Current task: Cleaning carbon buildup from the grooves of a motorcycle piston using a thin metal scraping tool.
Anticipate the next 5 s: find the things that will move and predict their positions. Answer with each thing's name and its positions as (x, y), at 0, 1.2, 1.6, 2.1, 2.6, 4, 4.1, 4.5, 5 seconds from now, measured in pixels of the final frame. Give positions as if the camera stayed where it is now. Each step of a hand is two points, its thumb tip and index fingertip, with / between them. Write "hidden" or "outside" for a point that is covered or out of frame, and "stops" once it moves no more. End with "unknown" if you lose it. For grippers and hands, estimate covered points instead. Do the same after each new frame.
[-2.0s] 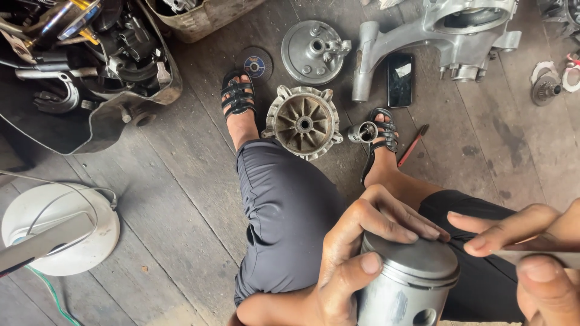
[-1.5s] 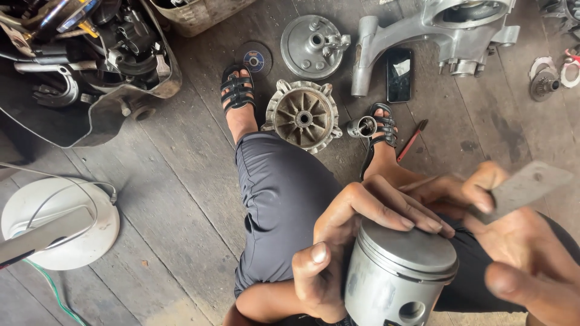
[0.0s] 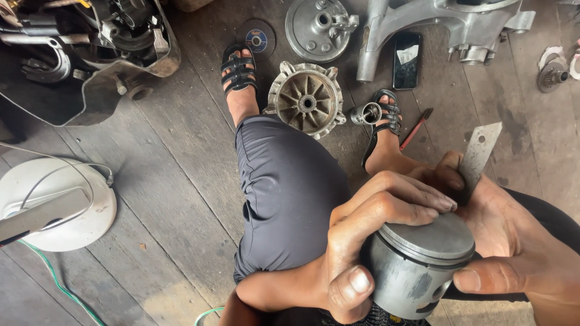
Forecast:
silver motorcycle piston: (419, 263) (427, 216) (421, 229) (414, 214) (419, 228) (418, 223) (417, 224) (414, 241) (410, 243)
thin metal scraping blade: (475, 163) (551, 256) (550, 274) (491, 285) (513, 276) (518, 283) (517, 283) (510, 282) (456, 289)
left hand: (365, 273)/(433, 226) (469, 276)/(418, 183) (465, 294)/(422, 192) (459, 261)/(412, 182) (464, 294)/(425, 187) (451, 261)/(436, 186) (449, 264)/(435, 187) (436, 267)/(431, 189) (419, 273)/(432, 193)
right hand: (463, 278)/(449, 190) (509, 236)/(512, 223) (471, 236)/(491, 235) (467, 253)/(453, 249) (456, 241)/(462, 232) (467, 257)/(476, 248) (467, 260)/(478, 245) (476, 268)/(462, 244) (443, 274)/(463, 267)

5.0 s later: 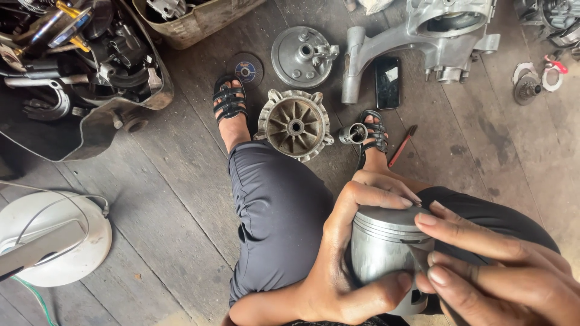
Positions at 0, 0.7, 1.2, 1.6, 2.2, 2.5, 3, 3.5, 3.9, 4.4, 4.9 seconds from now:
thin metal scraping blade: (440, 297) (423, 289) (428, 294) (438, 291) (448, 293) (441, 295) (465, 295) (451, 298) (439, 298) (463, 295) (458, 295)
left hand: (400, 283)/(405, 207) (411, 276)/(402, 217) (409, 279)/(404, 217) (411, 278)/(398, 219) (408, 278)/(397, 219) (407, 277)/(396, 217) (400, 277)/(394, 218) (401, 279)/(396, 216) (415, 271)/(393, 212) (402, 277)/(395, 219) (401, 274)/(394, 216)
right hand: (428, 283)/(445, 275) (419, 278)/(447, 280) (422, 287)/(439, 289) (439, 287)/(436, 288) (433, 280)/(454, 278) (429, 279)/(444, 279) (427, 272)/(444, 273) (417, 279)/(443, 275) (402, 285)/(432, 276) (423, 272)/(437, 275) (421, 272)/(434, 271)

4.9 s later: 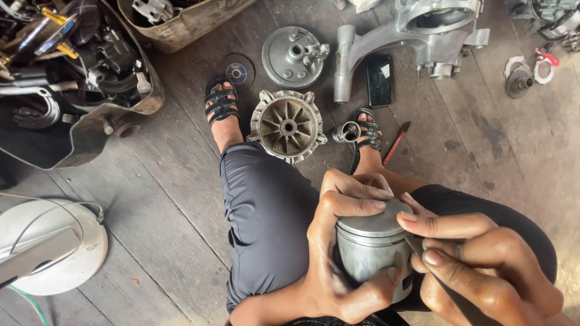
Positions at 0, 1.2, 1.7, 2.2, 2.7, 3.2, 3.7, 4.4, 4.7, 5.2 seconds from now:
silver motorcycle piston: (374, 249) (381, 264) (372, 265) (370, 257) (375, 260) (373, 258) (375, 252) (370, 254) stops
thin metal scraping blade: (449, 289) (471, 282) (443, 290) (420, 289) (420, 291) (418, 291) (417, 290) (406, 295) stops
left hand: (390, 269)/(379, 211) (369, 283)/(384, 215) (367, 289)/(383, 223) (379, 279)/(386, 218) (372, 293)/(395, 218) (355, 275)/(395, 216) (364, 272)/(390, 215) (361, 277)/(385, 217) (362, 274)/(382, 216) (359, 272)/(381, 219)
right hand: (414, 268)/(425, 266) (440, 274)/(447, 264) (427, 294)/(448, 276) (401, 284)/(419, 278) (398, 273)/(414, 274) (398, 270)/(414, 274) (416, 279)/(428, 267) (394, 292)/(403, 285) (405, 282)/(427, 279) (393, 283)/(403, 280)

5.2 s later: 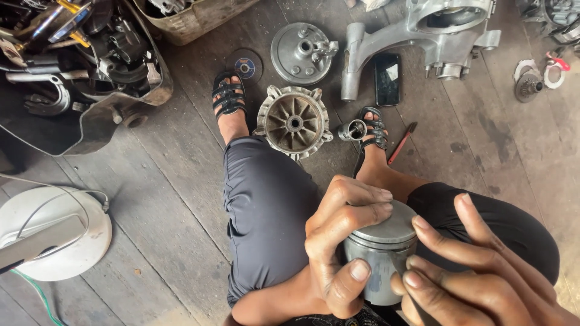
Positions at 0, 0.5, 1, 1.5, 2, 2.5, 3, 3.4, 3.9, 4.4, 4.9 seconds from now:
silver motorcycle piston: (381, 252) (381, 253) (390, 277) outside outside (472, 214) outside outside (472, 325) (474, 308) (476, 303)
thin metal scraping blade: (411, 297) (416, 294) (465, 305) (516, 321) outside outside (552, 325) (527, 308) (511, 302) (495, 283) (523, 314)
left hand: (370, 267)/(394, 216) (366, 270)/(393, 219) (354, 275)/(403, 225) outside/(441, 308) outside/(502, 287) (516, 248)/(483, 166) outside/(479, 279) outside/(498, 290) outside/(492, 272) outside/(492, 253) outside/(508, 251)
right hand: (401, 283)/(413, 280) (413, 292)/(429, 286) (426, 287)/(448, 278) (514, 320)/outside (536, 291)/(575, 300) (555, 182)/outside (503, 299)/(522, 303) (500, 307)/(513, 302) (499, 311)/(509, 302) (491, 298)/(509, 287) (486, 281)/(496, 289)

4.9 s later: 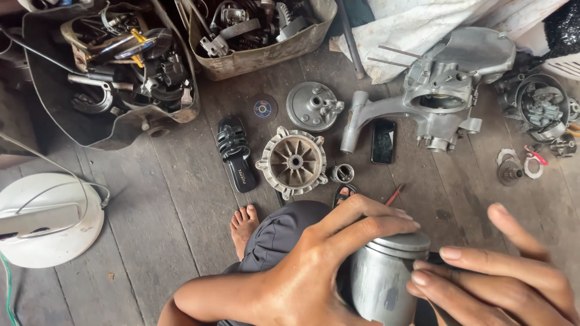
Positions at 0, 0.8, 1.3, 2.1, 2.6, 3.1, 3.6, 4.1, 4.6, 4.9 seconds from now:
silver motorcycle piston: (388, 277) (386, 265) (386, 270) (382, 277) (382, 275) (385, 277) (380, 278) (380, 279) (382, 285) (384, 280)
thin metal scraping blade: (437, 308) (448, 305) (415, 294) (415, 310) (432, 304) (432, 309) (453, 303) (467, 297) (446, 299) (435, 300)
left hand: (388, 316)/(411, 231) (389, 303)/(406, 217) (390, 298)/(402, 222) (383, 282)/(395, 225) (388, 299)/(394, 225) (385, 292)/(393, 225) (386, 303)/(388, 227) (382, 285)/(387, 229) (381, 277)/(395, 238) (379, 279)/(390, 236)
right hand: (414, 281)/(416, 282) (419, 279)/(434, 273) (405, 289)/(396, 287) (401, 292)/(423, 297) (414, 272)/(424, 278) (397, 278)/(406, 281) (409, 269)/(416, 274) (414, 264)/(417, 275) (393, 311)/(393, 292) (405, 299)/(406, 289)

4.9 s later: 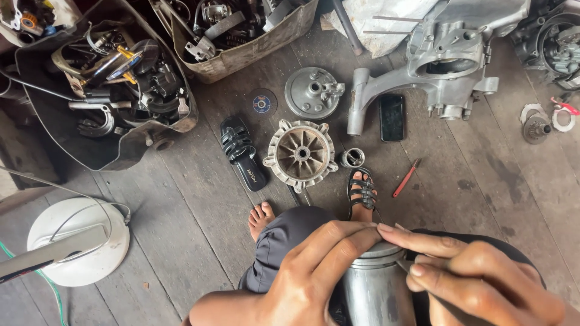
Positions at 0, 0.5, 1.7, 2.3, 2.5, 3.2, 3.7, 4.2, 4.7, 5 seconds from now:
thin metal scraping blade: (440, 299) (447, 305) (496, 260) (467, 300) (456, 294) (430, 305) (399, 295) (409, 290) (406, 294) (408, 303)
left hand: (373, 285)/(383, 238) (372, 281)/(382, 236) (376, 280)/(391, 245) (375, 288)/(389, 243) (384, 277)/(392, 236) (393, 292)/(395, 250) (400, 284)/(396, 243) (391, 280)/(389, 245) (388, 286)/(393, 243) (388, 288)/(392, 237)
right hand: (409, 298)/(408, 289) (412, 277)/(415, 279) (448, 257)/(456, 259) (432, 301)/(433, 294) (422, 298)/(421, 286) (407, 295)/(419, 289) (397, 289)/(424, 289) (398, 278)/(432, 292) (399, 289)/(430, 293) (394, 286)/(431, 297)

